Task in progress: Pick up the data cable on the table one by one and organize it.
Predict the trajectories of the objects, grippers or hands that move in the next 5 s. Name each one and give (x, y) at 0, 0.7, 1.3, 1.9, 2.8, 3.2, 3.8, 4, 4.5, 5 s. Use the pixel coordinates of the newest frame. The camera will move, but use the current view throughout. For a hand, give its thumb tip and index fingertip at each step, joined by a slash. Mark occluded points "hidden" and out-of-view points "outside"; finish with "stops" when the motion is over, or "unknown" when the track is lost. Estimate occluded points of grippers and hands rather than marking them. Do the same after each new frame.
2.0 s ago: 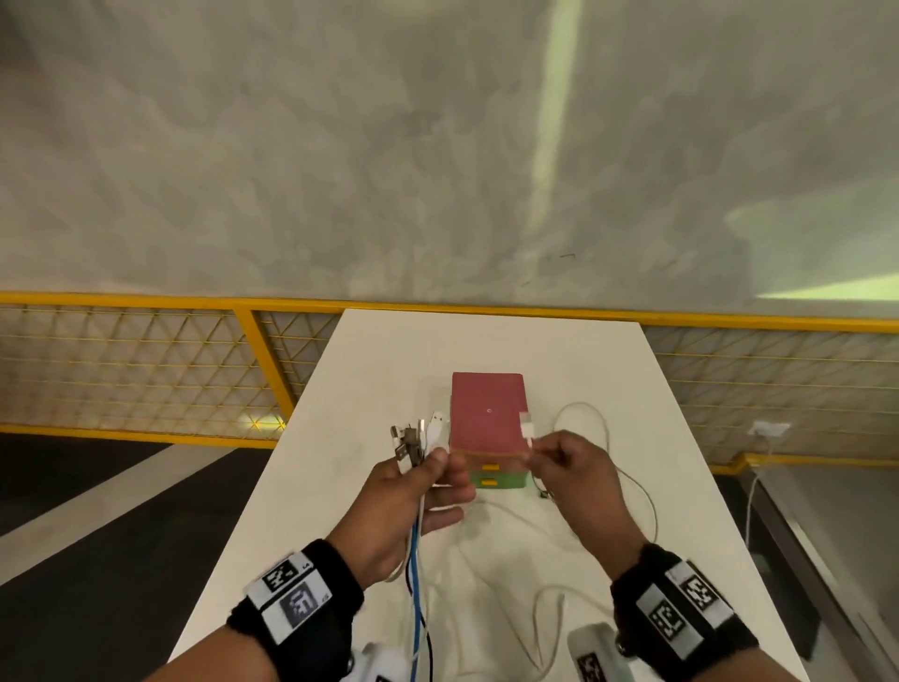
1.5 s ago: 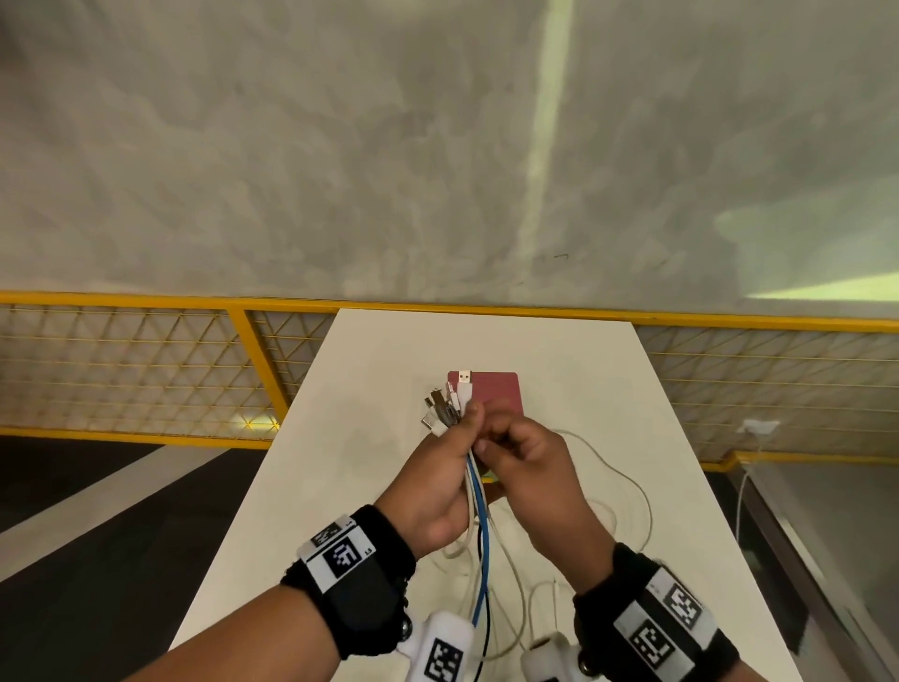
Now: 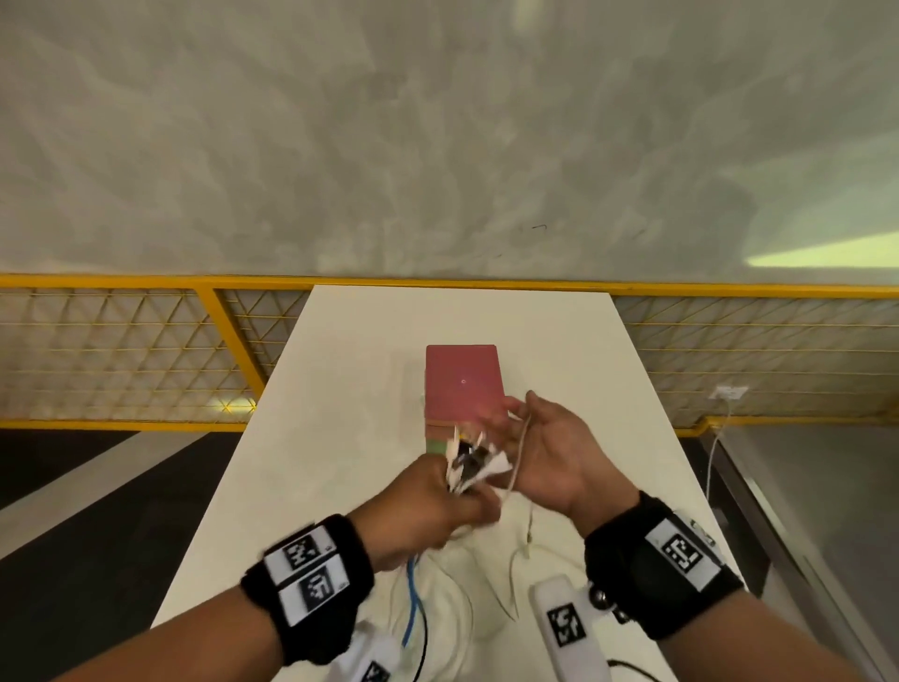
bundle of white, blue and black data cables: (461, 478) (371, 470) (387, 468) (385, 457) (411, 441) (392, 439) (331, 523) (400, 432) (448, 480) (358, 471)
white data cable: (525, 541) (525, 541) (564, 501) (546, 439) (503, 475) (482, 470) (496, 495) (478, 463) (517, 470) hidden
left hand: (491, 511)/(482, 518) (409, 443)/(415, 458) (412, 420)/(433, 445) (401, 412)/(436, 427) (430, 385)/(422, 422) (389, 369)/(398, 410) (374, 525)/(330, 578) (450, 426)/(453, 436) (468, 511)/(464, 515) (405, 434)/(415, 444)
right hand: (523, 395)/(503, 404) (506, 631)/(496, 656) (577, 499)/(600, 506) (555, 462)/(553, 467) (451, 480)/(425, 467) (498, 450)/(486, 479) (541, 413)/(535, 412) (480, 421)/(465, 426) (505, 413)/(494, 415) (589, 606)/(568, 612)

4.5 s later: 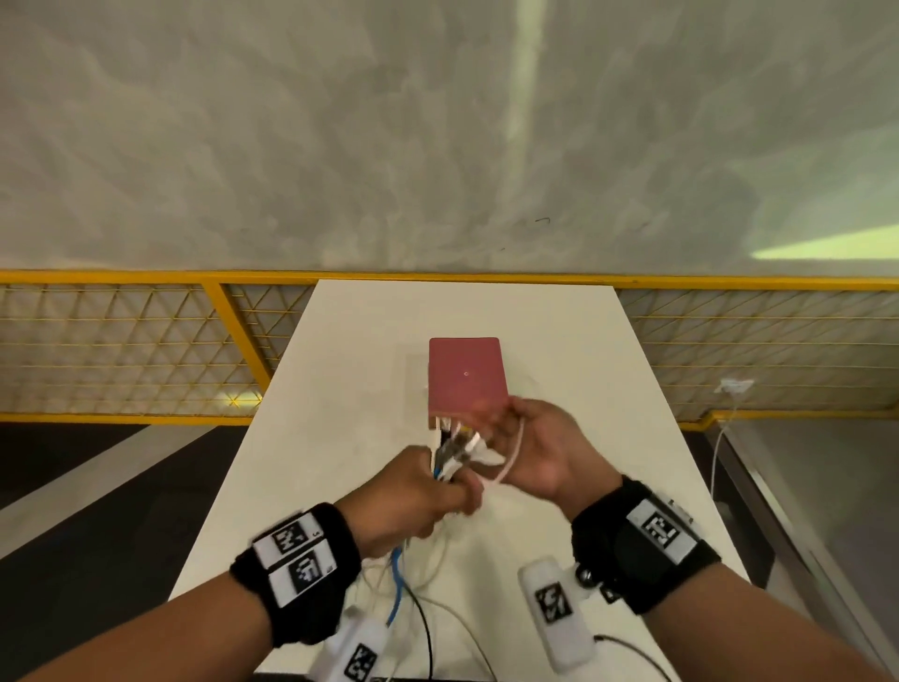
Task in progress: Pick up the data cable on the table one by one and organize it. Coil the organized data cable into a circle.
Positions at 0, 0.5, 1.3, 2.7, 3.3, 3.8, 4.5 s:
bundle of white, blue and black data cables: (449, 468) (361, 459) (430, 395) (393, 418) (373, 370) (380, 356) (347, 432)
left hand: (469, 498)/(465, 502) (407, 423)/(416, 433) (476, 361)/(498, 387) (445, 352)/(517, 494) (371, 275)/(447, 302) (384, 261)/(441, 261) (414, 374)/(431, 472)
right hand: (506, 403)/(495, 404) (587, 592)/(568, 597) (427, 441)/(413, 421) (427, 432)/(417, 425) (382, 349)/(369, 334) (389, 399)/(372, 346) (417, 449)/(421, 451)

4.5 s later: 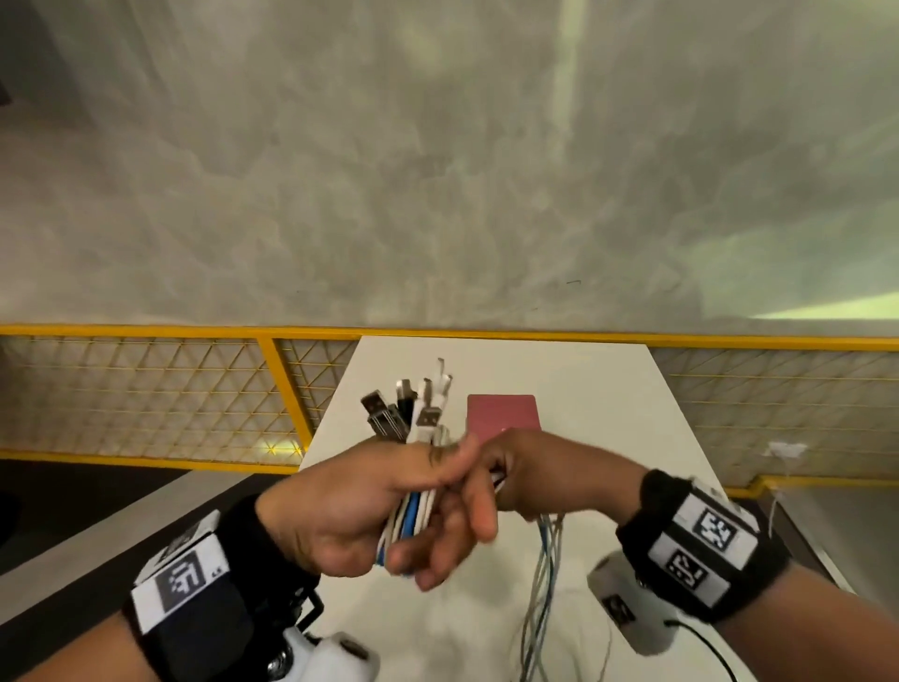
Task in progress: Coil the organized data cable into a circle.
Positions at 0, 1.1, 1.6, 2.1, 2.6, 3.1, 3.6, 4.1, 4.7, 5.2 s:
bundle of white, blue and black data cables: (414, 485) (427, 409) (404, 409) (421, 411) (456, 526) (445, 470) (441, 430) (448, 421) (509, 485) (490, 501)
left hand: (485, 438)/(498, 525) (441, 345)/(466, 342) (413, 333)/(442, 338) (449, 342)/(478, 359) (509, 467)/(531, 521) (481, 425)/(486, 455) (463, 386)/(468, 385) (489, 399)/(483, 411) (523, 440)/(528, 469) (515, 495)/(528, 510)
right hand: (469, 504)/(472, 506) (457, 496)/(480, 506) (458, 566)/(480, 428) (411, 515)/(413, 455) (495, 512)/(497, 513) (474, 481)/(464, 472) (462, 497)/(450, 421) (514, 448)/(461, 494) (514, 423)/(488, 460) (501, 459)/(519, 395)

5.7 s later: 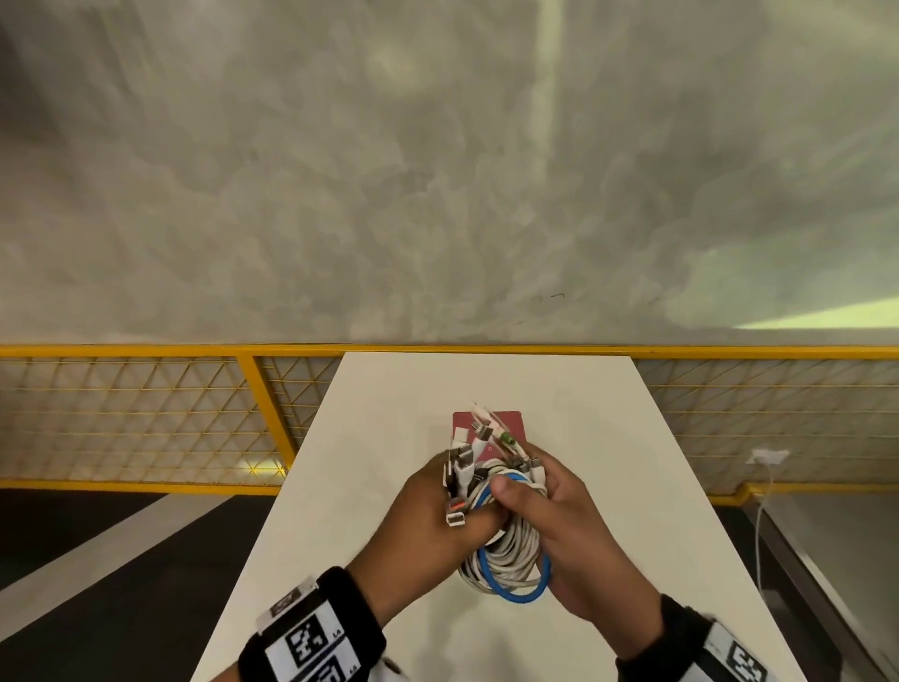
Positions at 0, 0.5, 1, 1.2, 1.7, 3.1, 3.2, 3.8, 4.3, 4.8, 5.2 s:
bundle of white, blue and black data cables: (499, 520) (496, 528) (502, 529) (504, 512) (501, 497) (488, 518) (489, 517) (479, 528) (459, 508) (467, 517) (479, 554)
left hand: (503, 497)/(523, 465) (501, 518)/(483, 406) (506, 511)/(506, 433) (512, 492)/(487, 441) (511, 482)/(511, 458) (504, 487)/(482, 462) (502, 484)/(488, 457) (481, 497)/(493, 479) (459, 488)/(470, 474) (463, 494)/(474, 480) (479, 530)/(493, 521)
right hand: (488, 487)/(483, 446) (483, 499)/(472, 468) (491, 488)/(479, 463) (497, 477)/(490, 452) (507, 442)/(497, 437) (506, 446)/(482, 445) (510, 441)/(478, 440) (491, 441)/(495, 426) (560, 459)/(536, 459) (516, 517)/(468, 581) (553, 482)/(488, 493)

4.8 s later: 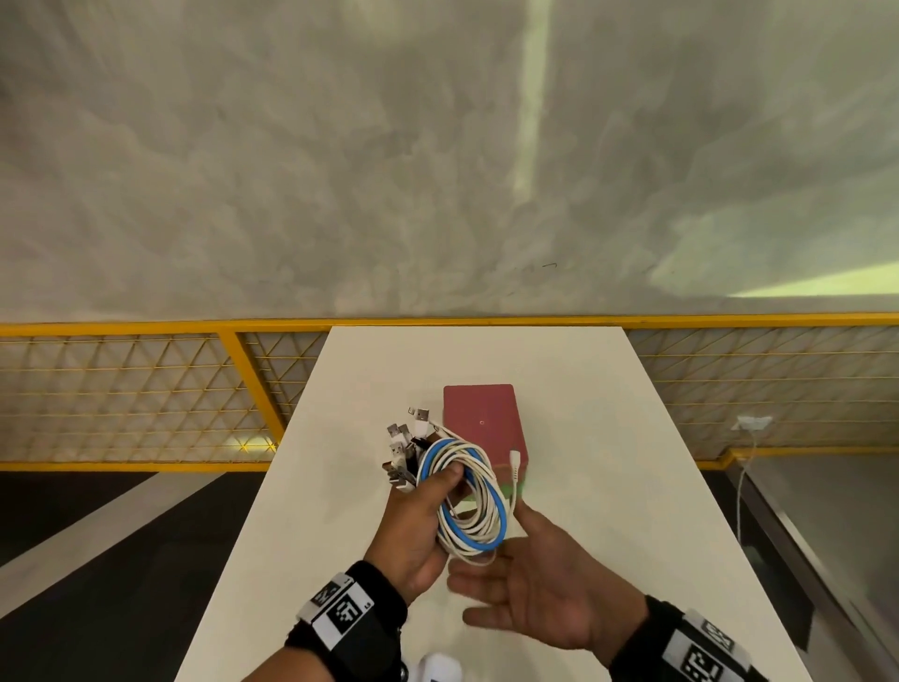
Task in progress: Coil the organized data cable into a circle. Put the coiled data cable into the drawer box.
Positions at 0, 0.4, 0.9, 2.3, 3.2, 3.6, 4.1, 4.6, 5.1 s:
bundle of white, blue and black data cables: (459, 494) (472, 530) (486, 540) (390, 555) (422, 557) (438, 551) (492, 518) (493, 527) (489, 514)
pink drawer with yellow handle: (503, 475) (503, 475) hidden (474, 461) (485, 473) (499, 446) stops
left hand: (455, 470)/(466, 456) (471, 505)/(485, 496) (491, 510)/(500, 488) (411, 548)/(417, 519) (442, 550)/(446, 532) (446, 545)/(457, 528) (511, 510)/(512, 505) (513, 495)/(478, 474) (464, 483)/(468, 458)
right hand: (509, 491)/(461, 557) (547, 456)/(481, 469) (509, 467)/(483, 470) (486, 481)/(478, 491) (493, 549)/(487, 552) (504, 540)/(494, 568) (513, 506)/(496, 503) (512, 504)/(503, 527) (514, 484)/(514, 496)

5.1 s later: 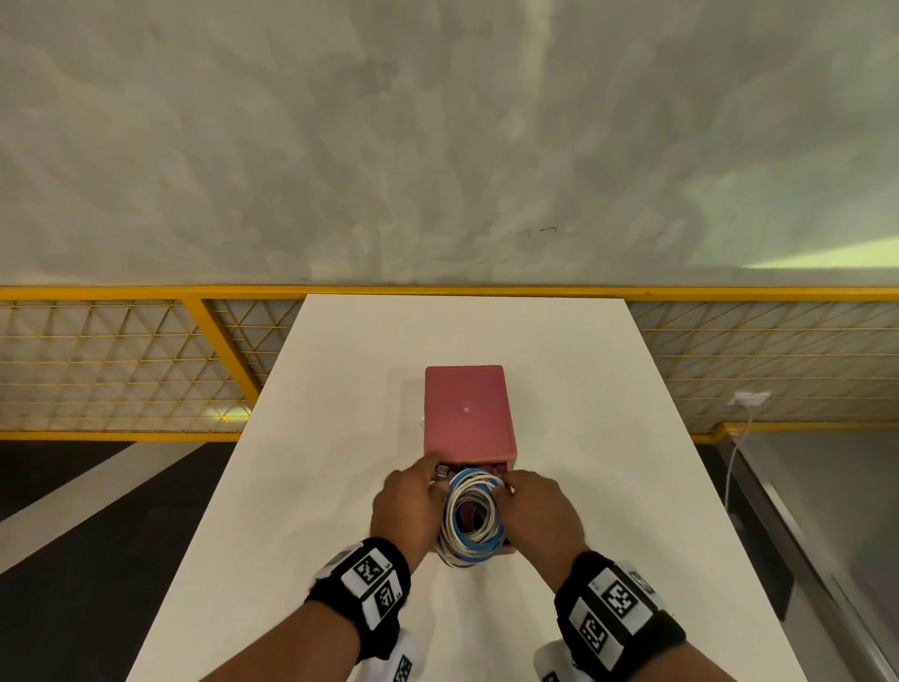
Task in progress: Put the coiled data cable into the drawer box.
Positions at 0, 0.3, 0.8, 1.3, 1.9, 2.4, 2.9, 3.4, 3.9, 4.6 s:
bundle of white, blue and black data cables: (471, 516) (474, 514) (468, 512) (466, 511) (471, 507) (470, 506) (475, 505) (474, 501) (471, 500) (469, 473)
pink drawer with yellow handle: (475, 503) (475, 503) (475, 503) (475, 503) (475, 503) (475, 503) (475, 503) (475, 503) (464, 491) (463, 451)
left hand: (443, 483)/(449, 452) (441, 487)/(453, 465) (434, 481)/(428, 475) (442, 476)/(446, 483) (452, 499)/(455, 472) (457, 490)/(455, 490) (466, 554)/(455, 477) (466, 566)/(464, 492) (454, 552)/(461, 483) (456, 495)/(438, 444)
right hand: (500, 484)/(500, 496) (501, 485)/(502, 488) (497, 486)/(498, 493) (484, 478)/(494, 487) (447, 534)/(481, 490) (450, 524)/(483, 482) (480, 545)/(495, 467) (482, 534)/(498, 470) (480, 548)/(515, 459) (485, 494)/(506, 448)

